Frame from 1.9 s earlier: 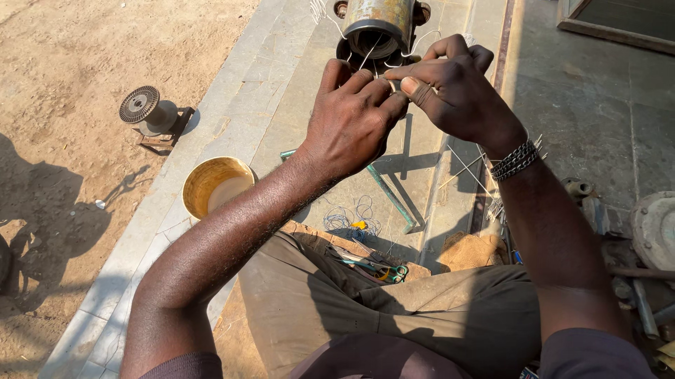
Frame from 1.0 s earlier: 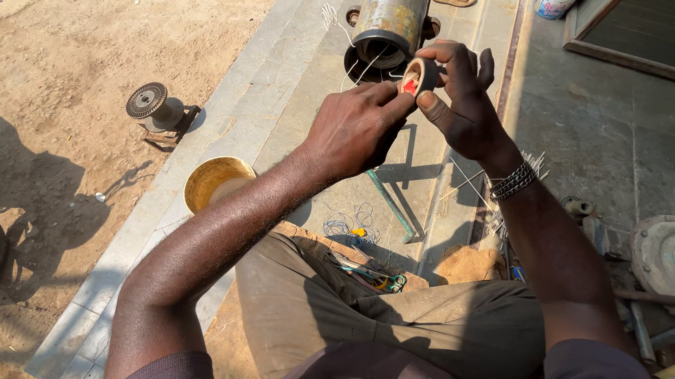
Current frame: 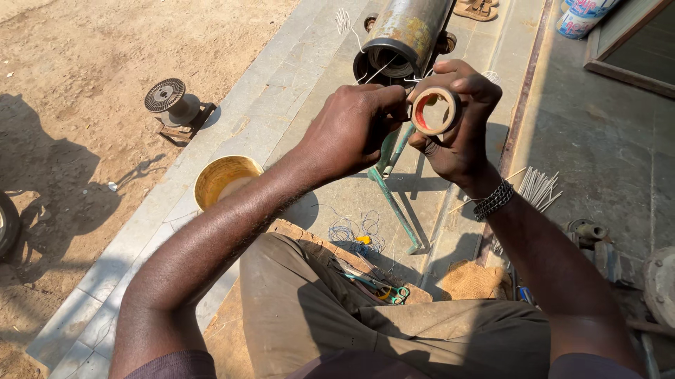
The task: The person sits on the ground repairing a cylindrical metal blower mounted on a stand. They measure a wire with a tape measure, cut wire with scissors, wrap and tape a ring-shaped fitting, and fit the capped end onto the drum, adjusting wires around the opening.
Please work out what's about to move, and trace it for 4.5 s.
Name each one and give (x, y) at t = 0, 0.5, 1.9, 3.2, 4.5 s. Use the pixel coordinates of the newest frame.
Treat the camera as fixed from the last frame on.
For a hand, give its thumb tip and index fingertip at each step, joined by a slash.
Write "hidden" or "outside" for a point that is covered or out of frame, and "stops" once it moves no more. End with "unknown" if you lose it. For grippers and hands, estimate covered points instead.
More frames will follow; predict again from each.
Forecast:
black tape roll with red core: (435, 111) (392, 100) (411, 139) (409, 68) (422, 149)
white wire with black taped splice: (409, 102) (403, 110) (407, 106) (417, 104) (434, 124)
left hand: (397, 128)/(400, 110) (381, 131)/(396, 101) (401, 156)/(407, 110) (417, 90)/(404, 52) (409, 160)/(425, 114)
right hand: (404, 143)/(443, 90) (396, 91)/(398, 86) (410, 111)/(412, 108) (414, 112)/(421, 108) (443, 114)/(439, 126)

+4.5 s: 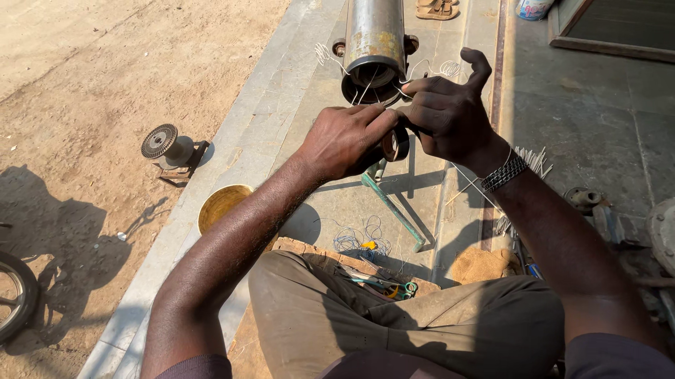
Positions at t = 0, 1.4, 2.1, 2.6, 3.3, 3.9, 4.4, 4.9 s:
black tape roll with red core: (395, 142) (391, 120) (383, 134) (384, 93) (396, 154) (430, 148) (415, 127) (412, 117)
white wire with black taped splice: (402, 118) (395, 133) (393, 124) (410, 115) (408, 133) (412, 125) (428, 136) (409, 129)
left hand: (386, 154)/(390, 110) (394, 109)/(382, 71) (382, 139)/(407, 137) (410, 120)/(386, 82) (382, 168)/(401, 118) (370, 131)/(389, 111) (420, 151)/(414, 110) (417, 155)/(418, 107)
right hand: (408, 108)/(407, 119) (395, 140)/(411, 135) (403, 125)/(405, 128) (406, 120)/(410, 118) (407, 148)/(411, 135) (432, 134)/(433, 127) (425, 132)/(429, 130) (417, 127)/(424, 126)

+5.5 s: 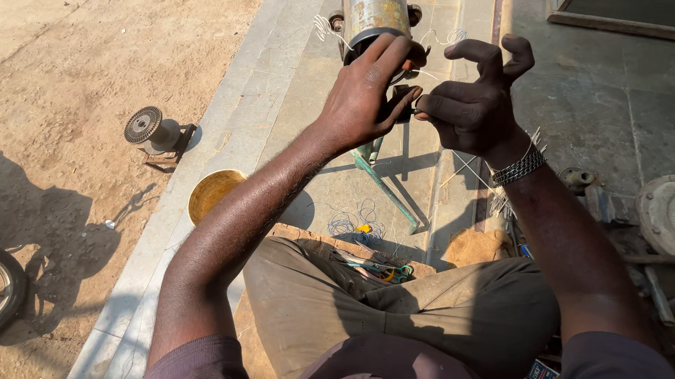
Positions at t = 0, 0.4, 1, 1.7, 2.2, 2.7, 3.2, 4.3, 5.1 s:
black tape roll with red core: (402, 105) (406, 130) (396, 72) (401, 104) (383, 85) (401, 120) (393, 90) (415, 121) (416, 123)
left hand: (421, 95)/(413, 52) (394, 142)/(405, 99) (421, 82)/(403, 45) (420, 82)/(403, 47) (411, 109)/(395, 63) (387, 144)/(403, 84) (414, 120)/(391, 83) (421, 98)/(417, 43) (390, 111)/(400, 105)
right hand: (418, 107)/(427, 109) (418, 126)/(424, 114) (411, 111)/(421, 106) (417, 110)/(425, 103) (416, 109)/(423, 108) (417, 110)/(426, 106) (405, 110)/(419, 110) (425, 103)/(428, 98) (426, 109)/(439, 102)

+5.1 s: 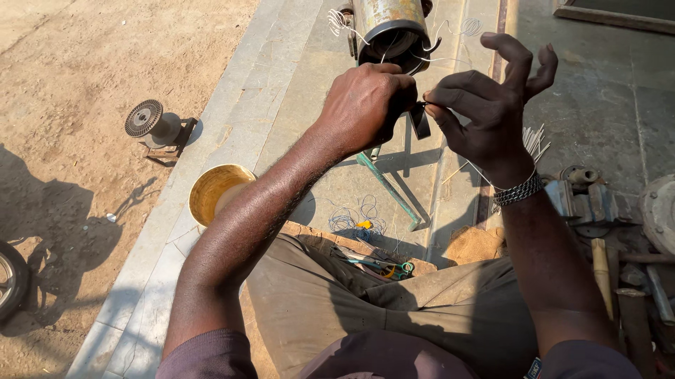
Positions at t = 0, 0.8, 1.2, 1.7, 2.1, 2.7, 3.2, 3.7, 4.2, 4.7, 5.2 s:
black tape roll with red core: (420, 121) (426, 116) (410, 179) hidden hidden hidden hidden hidden hidden hidden hidden
white wire with black taped splice: (422, 103) (450, 88) (435, 88) (430, 113) (414, 117) (414, 103) (403, 125) (382, 95) (388, 102) (398, 127) (381, 93)
left hand: (394, 108)/(404, 102) (412, 96)/(411, 88) (390, 76)/(392, 67) (384, 114)/(392, 95) (391, 131)/(391, 115) (408, 108)/(400, 101) (370, 102)/(357, 83) (352, 69)/(355, 51) (353, 71)/(351, 65) (367, 112)/(365, 112) (344, 78)/(339, 72)
right hand: (431, 108)/(444, 100) (414, 125)/(421, 101) (406, 196)/(393, 167) (440, 65)/(459, 43) (418, 123)/(426, 110) (426, 100)/(447, 99) (412, 137)/(412, 121) (396, 121)/(397, 97) (425, 97)/(427, 77) (424, 98)/(399, 78) (405, 101)/(404, 89)

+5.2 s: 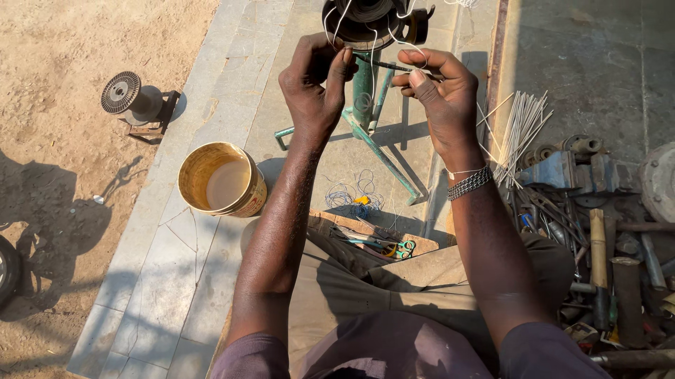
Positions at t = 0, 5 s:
left hand: (344, 48)/(338, 41) (408, 7)/(382, 1)
right hand: (412, 75)/(410, 60) (414, 13)/(412, 29)

